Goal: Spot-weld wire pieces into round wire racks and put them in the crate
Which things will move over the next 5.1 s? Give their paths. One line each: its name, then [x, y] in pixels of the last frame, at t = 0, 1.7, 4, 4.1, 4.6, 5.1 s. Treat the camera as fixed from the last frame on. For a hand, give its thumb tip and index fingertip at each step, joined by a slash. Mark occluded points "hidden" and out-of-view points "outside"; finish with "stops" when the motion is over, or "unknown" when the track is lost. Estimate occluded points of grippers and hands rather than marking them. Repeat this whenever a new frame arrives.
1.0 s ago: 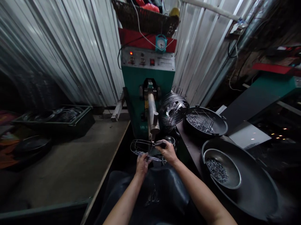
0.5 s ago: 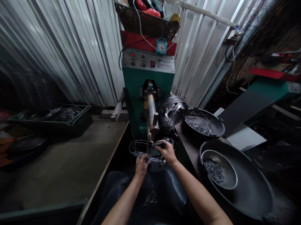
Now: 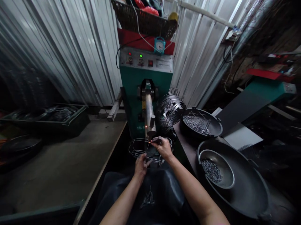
round wire rack: [147, 151] [149, 151] [141, 165] [138, 171] [137, 178] [137, 179]
left hand: [145, 154]/[144, 155] [144, 151]/[146, 155] [143, 175]/[134, 163] [136, 183]/[123, 167] [133, 191]/[122, 172] [115, 192]/[114, 180]
right hand: [152, 144]/[152, 142] [167, 148]/[164, 146] [173, 185]/[170, 181] [172, 177]/[169, 174] [162, 180]/[161, 177] [161, 176]/[161, 173]

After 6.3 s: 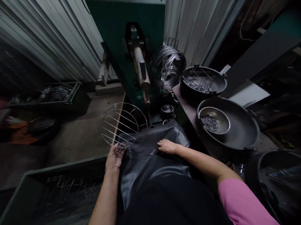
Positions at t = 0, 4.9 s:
round wire rack: [124, 126] [141, 114]
left hand: [119, 144]/[118, 145] [135, 121]/[126, 118]
right hand: [160, 151]/[161, 151] [179, 126]/[180, 128]

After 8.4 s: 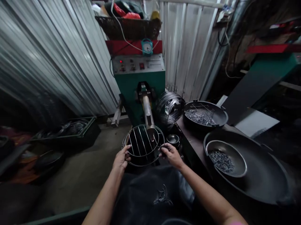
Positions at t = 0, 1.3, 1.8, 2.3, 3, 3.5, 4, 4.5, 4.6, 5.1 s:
right hand: [161, 148]/[161, 149] [155, 146]/[154, 147] [155, 144]/[154, 145] [179, 166]/[177, 164] [175, 158]/[175, 157] [156, 151]/[154, 151] [156, 149]/[155, 149] [155, 146]/[154, 146] [154, 146]/[154, 146] [176, 163]/[173, 160]

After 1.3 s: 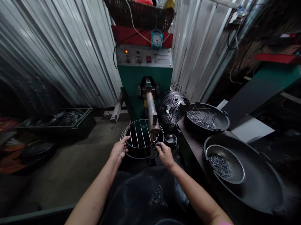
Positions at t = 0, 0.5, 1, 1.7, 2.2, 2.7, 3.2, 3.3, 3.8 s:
left hand: [131, 136]/[125, 141] [131, 135]/[126, 140] [131, 136]/[125, 142] [133, 142]/[125, 146] [133, 141]/[126, 145] [135, 141]/[127, 145] [134, 139]/[127, 144] [134, 139]/[127, 143] [133, 142]/[128, 149]
right hand: [156, 146]/[155, 147] [156, 144]/[155, 145] [179, 169]/[177, 167] [177, 160]/[175, 160] [157, 152]/[155, 152] [157, 150]/[156, 150] [156, 146]/[155, 146] [156, 146]/[155, 146] [176, 165]/[172, 162]

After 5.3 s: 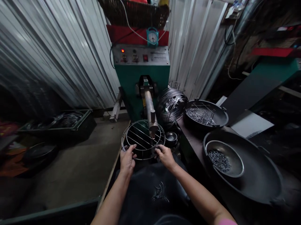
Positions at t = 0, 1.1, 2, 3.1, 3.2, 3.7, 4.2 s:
right hand: [155, 149]/[155, 150] [156, 145]/[153, 145] [172, 155]/[169, 151] [158, 146]/[156, 146] [155, 147]/[153, 147] [155, 145]/[154, 145] [155, 142]/[154, 143]

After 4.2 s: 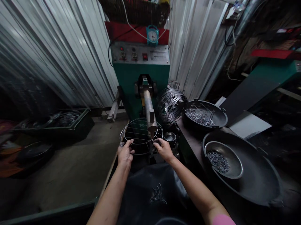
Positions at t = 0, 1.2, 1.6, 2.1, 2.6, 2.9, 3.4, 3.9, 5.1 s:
round wire rack: [141, 136] [139, 142] [142, 141] [142, 138] [141, 136] [141, 136] [143, 137] [140, 138] [142, 135]
left hand: [133, 140]/[126, 142] [128, 146]/[122, 150] [133, 147]/[126, 151] [134, 144]/[125, 146] [134, 141]/[125, 144] [133, 140]/[126, 144] [125, 137]/[125, 141] [129, 139]/[123, 142] [132, 138]/[127, 142]
right hand: [154, 143]/[153, 143] [175, 172]/[172, 167] [165, 154]/[163, 152] [156, 149]/[155, 149] [155, 146]/[154, 146] [154, 144]/[154, 144] [167, 149]/[165, 147] [171, 156]/[168, 155] [154, 144]/[153, 143]

